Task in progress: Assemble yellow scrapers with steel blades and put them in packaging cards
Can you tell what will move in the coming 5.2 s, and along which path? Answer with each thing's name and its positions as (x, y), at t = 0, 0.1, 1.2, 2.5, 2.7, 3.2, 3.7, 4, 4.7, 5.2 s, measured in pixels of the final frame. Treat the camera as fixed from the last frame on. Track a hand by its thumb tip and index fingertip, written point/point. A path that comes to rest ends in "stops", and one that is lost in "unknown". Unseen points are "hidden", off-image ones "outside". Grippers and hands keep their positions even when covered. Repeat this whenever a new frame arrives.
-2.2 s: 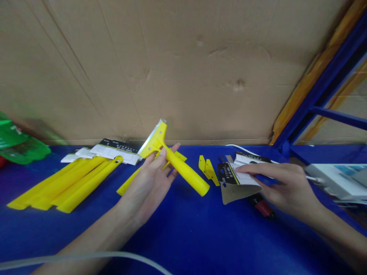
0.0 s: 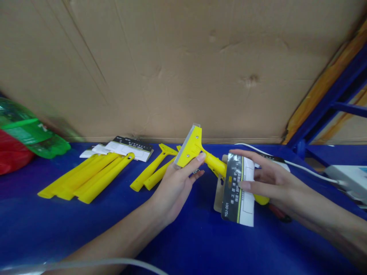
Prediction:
yellow scraper with blade: (217, 165) (220, 168) (240, 177) (216, 175) (213, 174) (203, 164) (168, 156) (132, 157) (134, 161) (114, 180)
black and white packaging card: (238, 189) (233, 187) (246, 154) (241, 158) (239, 159) (229, 147) (188, 136) (152, 139) (140, 152) (139, 151)
left hand: (205, 154)/(203, 151) (209, 157)/(208, 154) (243, 216)/(229, 172) (217, 184)/(220, 164) (217, 182)/(222, 162) (206, 172)/(211, 152) (167, 165)/(174, 136) (126, 167)/(135, 140) (133, 164)/(131, 148) (160, 158)/(164, 152)
right hand: (235, 181)/(228, 151) (235, 185)/(227, 150) (245, 153)/(247, 142) (255, 152)/(263, 160) (252, 153)/(259, 159) (237, 150)/(238, 147) (188, 138)/(192, 137) (147, 138)/(152, 140) (150, 150)/(149, 148) (198, 162)/(198, 165)

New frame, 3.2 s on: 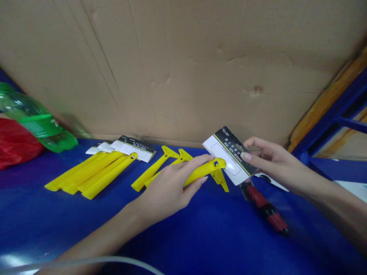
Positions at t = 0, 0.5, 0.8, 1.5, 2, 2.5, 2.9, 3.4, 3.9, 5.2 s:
yellow scraper with blade: (204, 170) (169, 159) (134, 157) (135, 161) (117, 177) stops
black and white packaging card: (231, 155) (192, 141) (156, 141) (144, 153) stops
red and black electric screwdriver: (265, 208) (265, 208) (265, 208) (265, 208) (265, 208) (265, 208) (265, 208) (265, 208) (254, 211) (247, 210)
yellow scraper handle: (181, 159) (181, 159) (181, 159) (181, 159) (181, 159) (181, 159) (180, 173) (190, 180) stops
left hand: (207, 178)/(212, 159) (169, 168)/(178, 141) (130, 166)/(140, 141) (136, 164)/(136, 148) (162, 160)/(167, 154) (181, 176)/(175, 175) (184, 171)/(176, 179) (199, 177)/(196, 180) stops
right hand: (238, 159)/(240, 156) (192, 143)/(196, 143) (152, 140)/(156, 142) (154, 151)/(153, 150) (200, 167)/(199, 170) (233, 170)/(229, 172) (238, 169)/(234, 171) (248, 169)/(245, 169) (241, 184)/(242, 177) (244, 181)/(247, 175)

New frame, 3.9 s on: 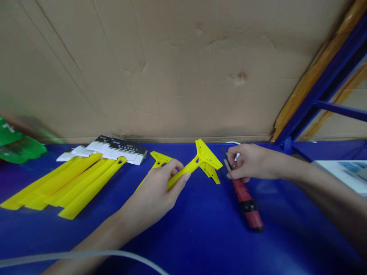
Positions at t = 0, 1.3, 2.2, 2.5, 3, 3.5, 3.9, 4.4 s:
steel blade: (229, 168) (234, 163) (234, 163) (234, 164) (236, 167) (237, 167) (237, 165) (221, 158)
steel blade: hidden (236, 177) (243, 180) stops
right hand: (231, 175)/(232, 168) (234, 171)/(237, 165) (238, 172)/(236, 164) (240, 172)/(237, 165) (242, 167)/(239, 164) (241, 172)/(238, 163) (242, 169)/(240, 161) (217, 159)/(225, 156)

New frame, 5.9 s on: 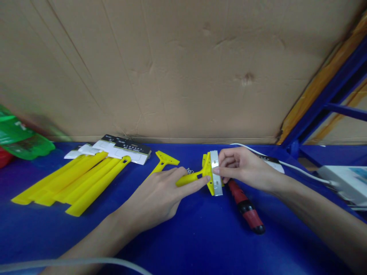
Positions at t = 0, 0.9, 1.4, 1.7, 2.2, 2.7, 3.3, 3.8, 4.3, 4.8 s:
yellow scraper handle: (183, 180) (184, 179) (178, 171) (177, 172) (178, 173) (178, 174) stops
steel blade: (216, 173) (213, 171) (202, 164) (202, 165) (201, 167) (202, 167) (203, 170) (202, 169) (204, 169) (208, 181)
yellow scraper cover plate: hidden hidden (217, 171) (216, 172) (216, 170) (215, 172) (217, 165) (222, 157) (212, 156) (207, 163)
left hand: (179, 184)/(209, 179) (175, 185)/(210, 182) (167, 178)/(199, 171) (167, 177)/(199, 171) (168, 180)/(199, 174) (168, 180)/(199, 175) (172, 183)/(202, 178) (171, 183)/(201, 177) (170, 184)/(202, 177) (169, 182)/(204, 177)
right hand: (207, 177)/(221, 170) (203, 176)/(213, 170) (217, 168)/(214, 164) (213, 170)/(215, 169) (217, 171)/(217, 169) (216, 172)/(217, 171) (218, 169)/(221, 173) (216, 165)/(212, 163) (208, 162)/(210, 151) (202, 171)/(213, 163)

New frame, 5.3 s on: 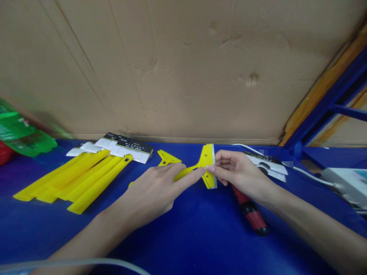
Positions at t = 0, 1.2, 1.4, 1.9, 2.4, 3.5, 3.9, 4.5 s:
yellow scraper handle: (182, 173) (187, 180) (186, 180) (197, 177) (187, 180) (162, 161) (161, 165) (172, 174)
steel blade: (214, 167) (222, 174) (220, 174) (224, 167) (222, 173) (178, 163) (180, 168) (195, 174)
yellow scraper cover plate: (208, 165) (215, 173) (214, 173) (217, 166) (215, 172) (172, 163) (175, 169) (189, 174)
small silver screw: hidden hidden hidden hidden hidden hidden (190, 171) (196, 164)
left hand: (171, 180)/(201, 172) (172, 186)/(206, 183) (169, 186)/(207, 186) (191, 182)/(201, 175) (179, 184)/(208, 183) (150, 170)/(171, 168) (153, 174)/(173, 174) (163, 181)/(187, 180)
right hand: (200, 173)/(210, 170) (207, 178)/(205, 172) (203, 175)/(207, 174) (205, 168)/(219, 170) (205, 170)/(220, 176) (196, 168)/(193, 170) (196, 171)/(189, 174) (197, 162)/(204, 156)

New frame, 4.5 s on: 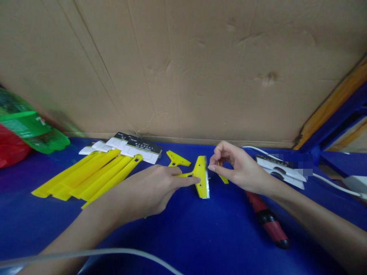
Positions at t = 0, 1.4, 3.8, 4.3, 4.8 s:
yellow scraper handle: (183, 176) hidden (174, 183) (176, 180) (197, 180)
steel blade: (207, 177) hidden (211, 167) (217, 174) (231, 181)
yellow scraper cover plate: (201, 176) hidden (207, 176) (210, 172) (223, 180)
small silver screw: (209, 167) hidden (206, 164) (206, 159) hidden
small silver screw: hidden (201, 177) hidden (210, 178) (223, 191)
right hand: (210, 165)/(217, 159) (207, 177)/(205, 181) (218, 204)/(217, 213) (221, 169)/(226, 176) (211, 177)/(218, 174)

